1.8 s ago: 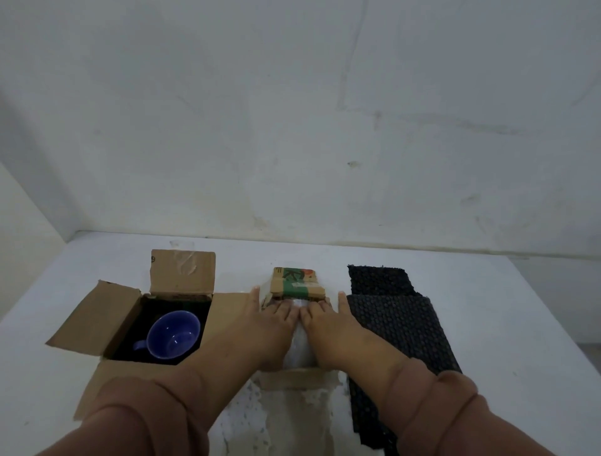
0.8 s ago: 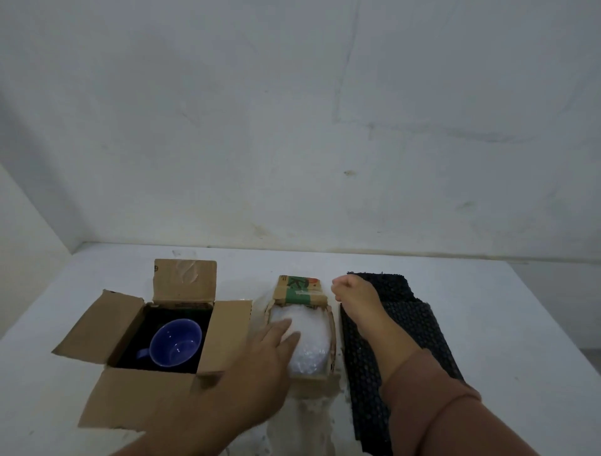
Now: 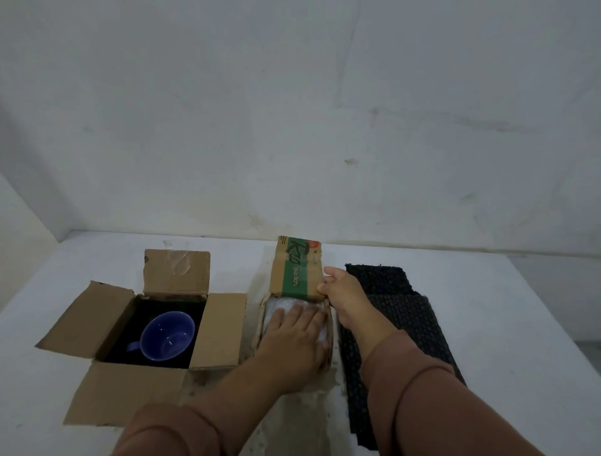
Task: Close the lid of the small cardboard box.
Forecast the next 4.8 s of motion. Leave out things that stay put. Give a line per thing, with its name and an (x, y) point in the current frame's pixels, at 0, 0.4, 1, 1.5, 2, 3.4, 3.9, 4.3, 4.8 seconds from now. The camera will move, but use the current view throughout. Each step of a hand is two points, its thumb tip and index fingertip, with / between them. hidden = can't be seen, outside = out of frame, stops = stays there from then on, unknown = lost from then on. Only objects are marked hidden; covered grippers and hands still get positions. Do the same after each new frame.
small cardboard box: (296, 318) (299, 313) (291, 350) (293, 356) (292, 345) (294, 339) (293, 343) (304, 345) (298, 341)
left hand: (326, 337)/(322, 305) (313, 326)/(317, 296) (256, 334)/(280, 341) (267, 367)/(265, 382) (274, 404)/(271, 396) (278, 382)/(260, 364) (257, 388)/(255, 382) (329, 391)/(312, 427) (292, 381)/(279, 354)
right hand: (321, 289)/(325, 272) (320, 280)/(325, 260) (332, 336)/(315, 327) (301, 365)/(299, 331) (290, 376)/(275, 339) (289, 386)/(284, 350) (312, 402)/(286, 354) (381, 371)/(370, 335) (329, 362)/(324, 319)

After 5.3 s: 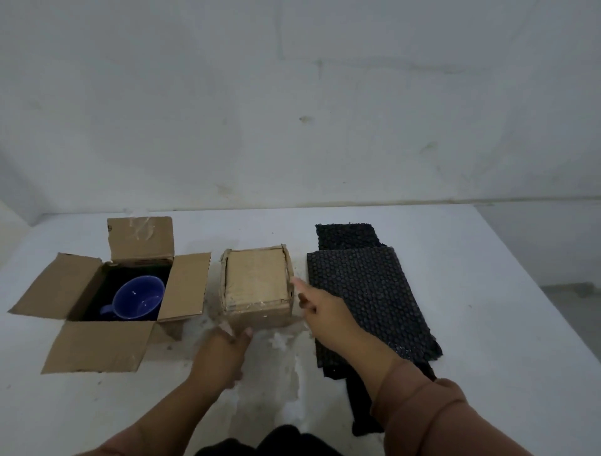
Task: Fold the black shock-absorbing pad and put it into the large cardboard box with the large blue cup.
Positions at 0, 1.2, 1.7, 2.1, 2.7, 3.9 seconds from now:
black shock-absorbing pad: (368, 301) (331, 285) (211, 260) (150, 226) (118, 233) (128, 293)
left hand: (251, 329)/(244, 347) (308, 238)/(298, 244) (132, 227)/(128, 194) (90, 247)/(90, 210) (59, 228)/(83, 219) (84, 294)/(103, 274)
right hand: (304, 306)/(292, 276) (371, 267)/(376, 260) (266, 236)/(261, 191) (169, 190)/(153, 189) (127, 223)/(111, 213) (143, 283)/(122, 268)

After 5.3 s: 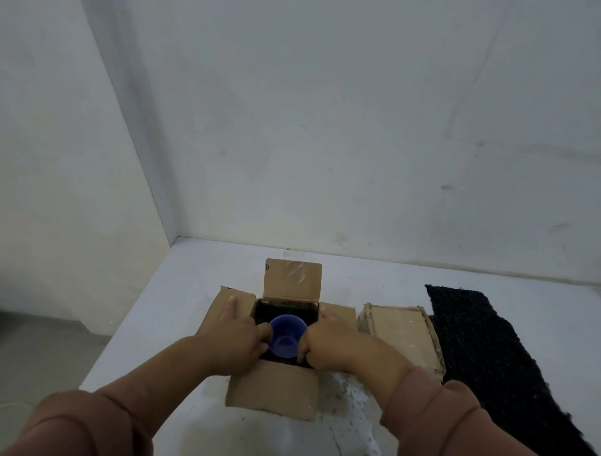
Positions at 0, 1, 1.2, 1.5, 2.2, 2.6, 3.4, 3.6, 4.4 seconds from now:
black shock-absorbing pad: (496, 367) (496, 367) (496, 367) (496, 367) (517, 377) (532, 374) (427, 297) (393, 298) (294, 291)
left hand: (270, 338)/(268, 343) (265, 352)/(275, 349) (265, 342)/(276, 342) (346, 321)/(357, 321) (475, 386)/(483, 389) (500, 366)/(498, 369) (377, 293)/(386, 290) (380, 311)/(378, 280) (268, 261)/(278, 257)
right hand: (306, 352)/(298, 357) (305, 355)/(294, 349) (306, 340)/(292, 341) (370, 318)/(355, 314) (504, 421)/(482, 387) (518, 401)/(500, 381) (470, 292)/(459, 278) (418, 281)/(408, 280) (328, 270)/(304, 268)

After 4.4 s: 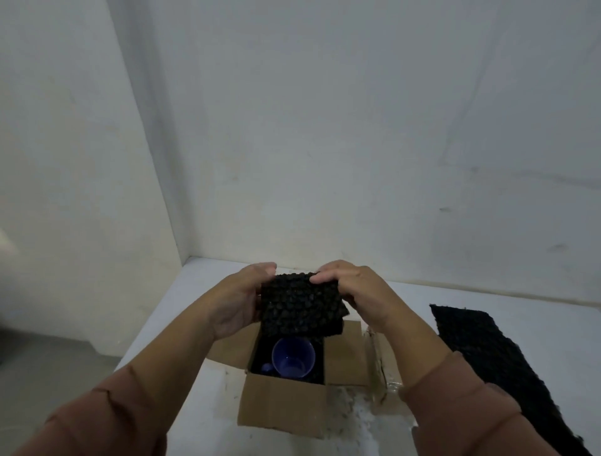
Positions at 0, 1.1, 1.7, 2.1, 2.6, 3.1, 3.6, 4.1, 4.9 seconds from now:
black shock-absorbing pad: (301, 305) (289, 317) (274, 332) (272, 330) (271, 332) (272, 330) (277, 329) (272, 328) hidden
left hand: (278, 277)/(287, 273) (271, 319)/(261, 319) (263, 346)/(265, 345) (262, 348)/(264, 351) (253, 352)/(256, 358) (256, 351)/(258, 352) (263, 349)/(266, 338) (260, 351)/(264, 349) (489, 424)/(499, 426)
right hand: (333, 286)/(311, 283) (303, 312)/(297, 313) (286, 338)/(281, 332) (286, 332)/(283, 333) (287, 343)/(277, 340) (288, 341)/(271, 338) (288, 344)/(275, 334) (281, 348)/(272, 331) (499, 438)/(496, 402)

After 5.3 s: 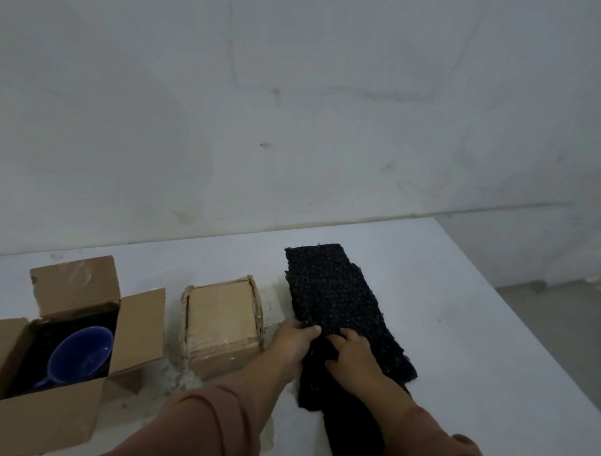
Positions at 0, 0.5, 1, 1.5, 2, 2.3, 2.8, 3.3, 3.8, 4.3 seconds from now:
black shock-absorbing pad: (343, 318) (329, 316) (242, 282) (115, 267) (47, 329) (64, 307) (97, 310) (101, 315) (110, 313) (109, 320)
left hand: (319, 327)/(316, 327) (316, 288)/(306, 287) (177, 270)/(171, 237) (75, 258)/(78, 264) outside (9, 322)/(30, 288) (53, 305)/(58, 302) (72, 333)/(86, 323) (79, 361)/(87, 339) (80, 335)/(89, 322)
right hand: (327, 356)/(326, 329) (358, 309)/(361, 306) (281, 264)/(271, 241) (122, 215)/(150, 178) (64, 301)/(8, 308) (19, 283)/(40, 262) (97, 304)/(82, 304) (93, 377)/(91, 357) (89, 336)/(99, 321) (97, 339)/(107, 328)

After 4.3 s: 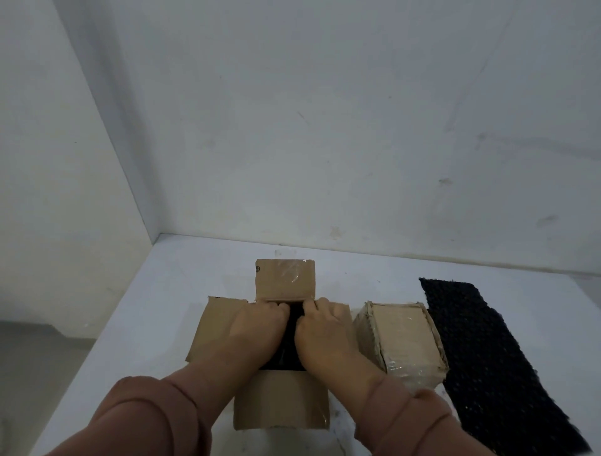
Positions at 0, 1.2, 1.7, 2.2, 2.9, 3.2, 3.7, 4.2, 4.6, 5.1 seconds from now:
black shock-absorbing pad: (492, 357) (492, 357) (492, 357) (492, 357) (492, 357) (499, 366) (503, 365) (463, 348) (402, 308) (324, 286)
left hand: (276, 324)/(279, 314) (284, 353)/(281, 337) (252, 325)/(255, 304) (260, 312)/(267, 296) (495, 383)/(503, 372) (467, 372)/(443, 360) (482, 370)/(457, 346) (474, 301)/(499, 273) (354, 288)/(362, 271) (306, 268)/(311, 272)
right hand: (304, 333)/(304, 324) (313, 358)/(316, 361) (309, 338)/(296, 309) (310, 333)/(307, 313) (498, 380)/(480, 362) (493, 405)/(475, 373) (491, 405)/(473, 375) (508, 338)/(501, 318) (460, 296)/(460, 275) (366, 237)/(383, 204)

